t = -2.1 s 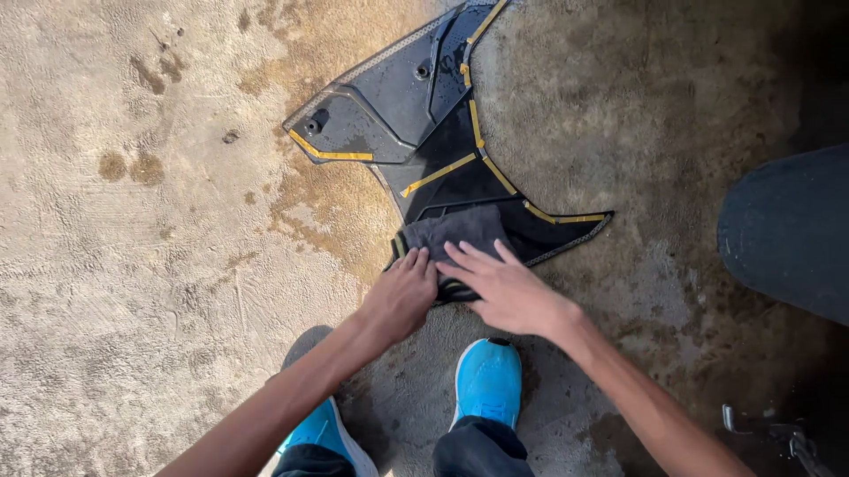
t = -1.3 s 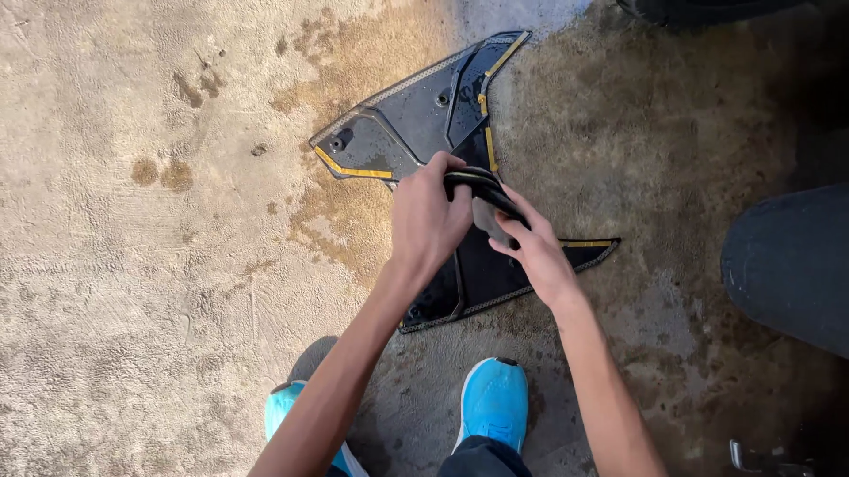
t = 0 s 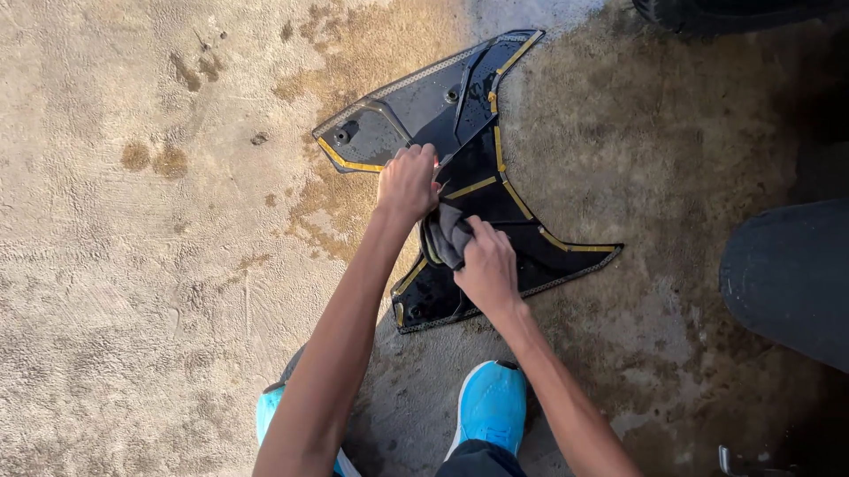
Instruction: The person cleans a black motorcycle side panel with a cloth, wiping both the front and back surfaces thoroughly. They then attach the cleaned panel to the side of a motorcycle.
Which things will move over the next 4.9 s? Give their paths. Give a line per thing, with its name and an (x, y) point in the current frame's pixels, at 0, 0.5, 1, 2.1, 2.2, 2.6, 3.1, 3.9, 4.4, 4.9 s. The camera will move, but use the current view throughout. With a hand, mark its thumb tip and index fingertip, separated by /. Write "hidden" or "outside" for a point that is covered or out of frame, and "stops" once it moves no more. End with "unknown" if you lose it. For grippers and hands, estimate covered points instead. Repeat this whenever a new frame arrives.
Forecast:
yellow-green and gray microfiber cloth: (447, 236) (440, 279) (424, 297) (457, 280) (420, 309) (536, 265) (549, 248) (548, 232) (557, 228) (509, 241)
left hand: (436, 188)/(428, 163) (437, 188)/(431, 159) (430, 188)/(429, 159) (432, 189)/(426, 165) (431, 189)/(427, 166) (499, 212)/(484, 210) (521, 253)/(515, 263) (527, 238)/(530, 247) (473, 191)/(484, 183) (344, 309)/(361, 294)
right hand: (468, 255)/(458, 240) (469, 302)/(454, 276) (448, 315)/(437, 299) (453, 302)/(454, 283) (429, 320)/(420, 302) (565, 267)/(541, 255) (572, 259)/(604, 230) (613, 258)/(568, 261) (667, 228)/(655, 236) (658, 354)/(648, 332)

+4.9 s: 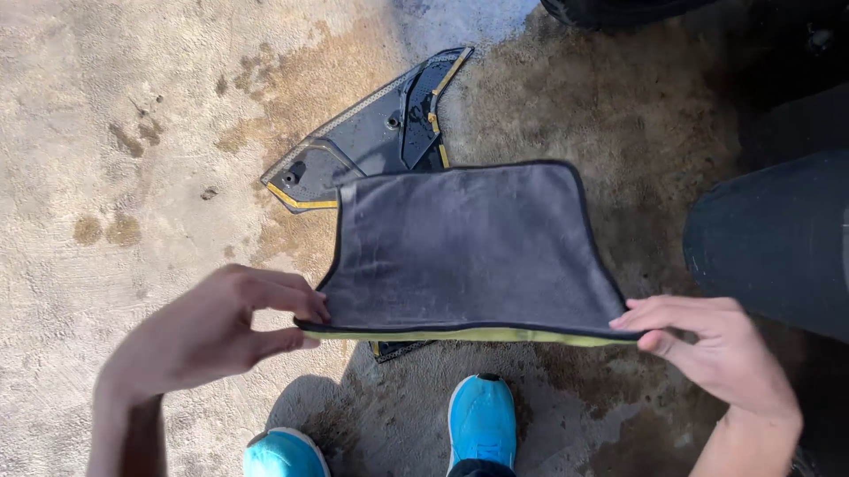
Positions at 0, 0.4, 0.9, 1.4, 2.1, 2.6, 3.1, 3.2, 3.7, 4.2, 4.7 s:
yellow-green and gray microfiber cloth: (467, 258) (469, 258) (455, 243) (455, 252) (462, 251) (496, 228) (505, 269) (516, 281) (515, 313) (621, 260) (505, 262)
left hand: (312, 353)/(328, 334) (364, 227)/(359, 234) (379, 215)/(366, 216) (365, 209)/(362, 208) (365, 225)/(359, 214) (460, 229)/(452, 206) (467, 213)/(465, 181) (462, 218)/(489, 206) (550, 266)/(553, 254) (444, 239)/(436, 196) (429, 201)/(422, 174)
right hand: (631, 347)/(619, 327) (583, 248)/(574, 249) (534, 218)/(539, 214) (541, 225)/(542, 214) (541, 234)/(535, 227) (532, 231)/(515, 227) (524, 282)/(519, 248) (561, 270)/(553, 238) (555, 306)/(526, 275) (577, 291)/(591, 264) (494, 317)/(489, 251)

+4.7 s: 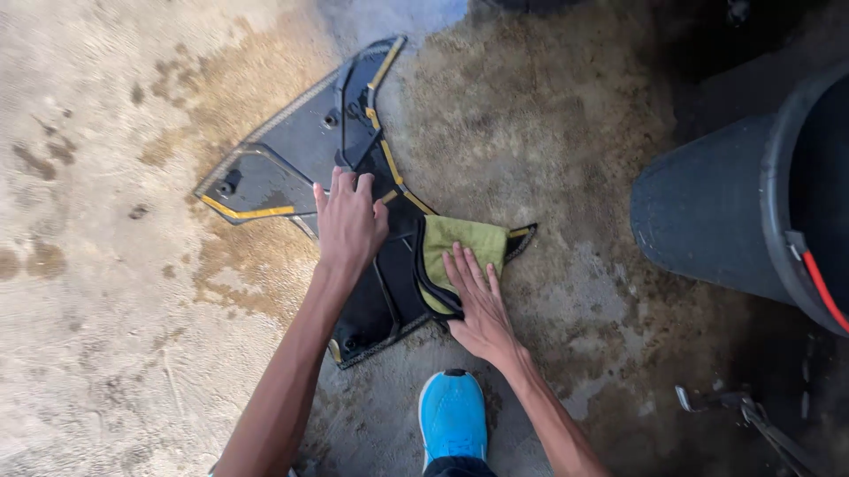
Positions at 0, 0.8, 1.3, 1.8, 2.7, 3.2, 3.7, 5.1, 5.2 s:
black motorcycle panel with BeAT logo: (363, 216) (363, 216) (363, 216) (363, 216) (363, 216) (363, 216) (363, 216) (346, 273) (347, 274)
yellow-green and gray microfiber cloth: (460, 261) (528, 250) (507, 259) (451, 245) (423, 261) (497, 278) (346, 190) (419, 192) (496, 204)
left hand: (378, 206)/(369, 179) (383, 198)/(362, 169) (376, 202)/(357, 170) (374, 201)/(353, 170) (374, 200)/(352, 174) (376, 200)/(349, 169) (310, 202)/(293, 166) (472, 331)/(431, 307) (455, 321)/(429, 292)
right hand: (454, 317)/(444, 251) (539, 276)/(524, 253) (515, 285)/(501, 253) (448, 263)/(431, 236) (417, 286)/(403, 268) (516, 309)/(500, 283) (356, 244)/(320, 188) (444, 192)/(431, 181) (514, 209)/(505, 187)

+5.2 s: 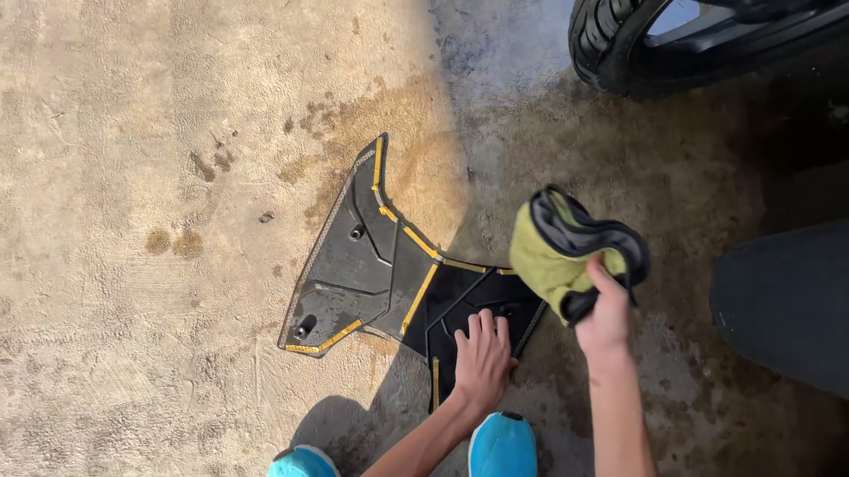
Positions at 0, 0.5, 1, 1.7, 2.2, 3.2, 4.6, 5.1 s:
black motorcycle panel with BeAT logo: (421, 297) (416, 297) (441, 303) (472, 283) (475, 286) (464, 285) (475, 290) (470, 287)
yellow-green and gray microfiber cloth: (574, 254) (637, 315) (686, 337) (660, 320) (573, 241) (395, 287) (364, 350) (434, 391)
left hand: (514, 359)/(494, 326) (504, 345)/(496, 322) (540, 357)/(535, 347) (371, 293)/(366, 308) (365, 296)/(363, 314) (359, 295)/(366, 309) (383, 244)/(368, 242) (426, 295)/(415, 278)
right hand: (592, 261)/(584, 240) (661, 323)/(656, 303) (724, 345)/(715, 322) (692, 326)/(684, 307) (552, 273)/(567, 234) (411, 292)/(409, 285) (381, 403)/(328, 360) (470, 389)/(444, 381)

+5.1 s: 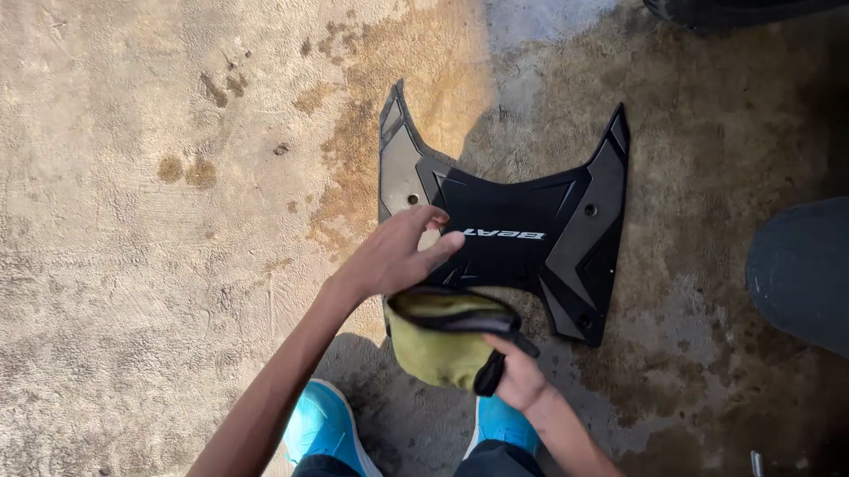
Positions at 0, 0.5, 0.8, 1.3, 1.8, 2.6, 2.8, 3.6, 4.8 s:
yellow-green and gray microfiber cloth: (451, 339) (534, 258) (543, 282) (555, 336) (663, 231) (663, 106) (754, 122) (565, 333) (396, 268)
left hand: (456, 239)/(442, 222) (541, 336)/(554, 276) (506, 348)/(537, 306) (529, 338)/(536, 346) (528, 266)/(538, 234) (558, 295)/(548, 226) (558, 294)/(548, 225) (523, 270)/(540, 222) (404, 199)/(404, 204)
right hand: (489, 340)/(461, 331) (574, 280)/(540, 259) (585, 282)/(547, 259) (602, 412)/(611, 262) (657, 245)/(679, 219) (666, 92)/(668, 105) (768, 147)/(802, 123) (611, 382)/(561, 340) (395, 310)/(367, 264)

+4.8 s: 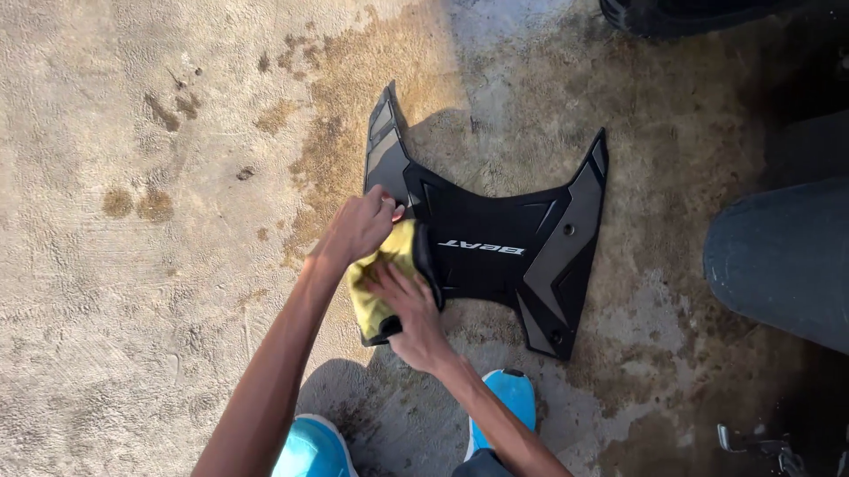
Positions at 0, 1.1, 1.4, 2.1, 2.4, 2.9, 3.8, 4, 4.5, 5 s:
black motorcycle panel with BeAT logo: (480, 246) (478, 248) (466, 236) (476, 233) (471, 232) (487, 241) (499, 222) (523, 197) (553, 182) (672, 148)
yellow-green and gray microfiber cloth: (393, 278) (435, 227) (380, 189) (504, 208) (381, 277) (361, 391) (691, 333) (789, 367) outside outside
left hand: (395, 208)/(393, 212) (448, 340)/(430, 286) (437, 343)/(423, 308) (340, 223)/(347, 202) (406, 202)/(393, 190) (391, 216)/(391, 184) (446, 267)/(437, 271) (463, 223)/(441, 242) (468, 211)/(444, 216) (537, 204)/(518, 198)
right hand: (395, 321)/(363, 277) (397, 254)/(418, 209) (331, 213)/(344, 170) (480, 243)/(497, 207) (375, 316)/(346, 271) (390, 405)/(366, 393) (739, 326)/(721, 305) outside outside outside

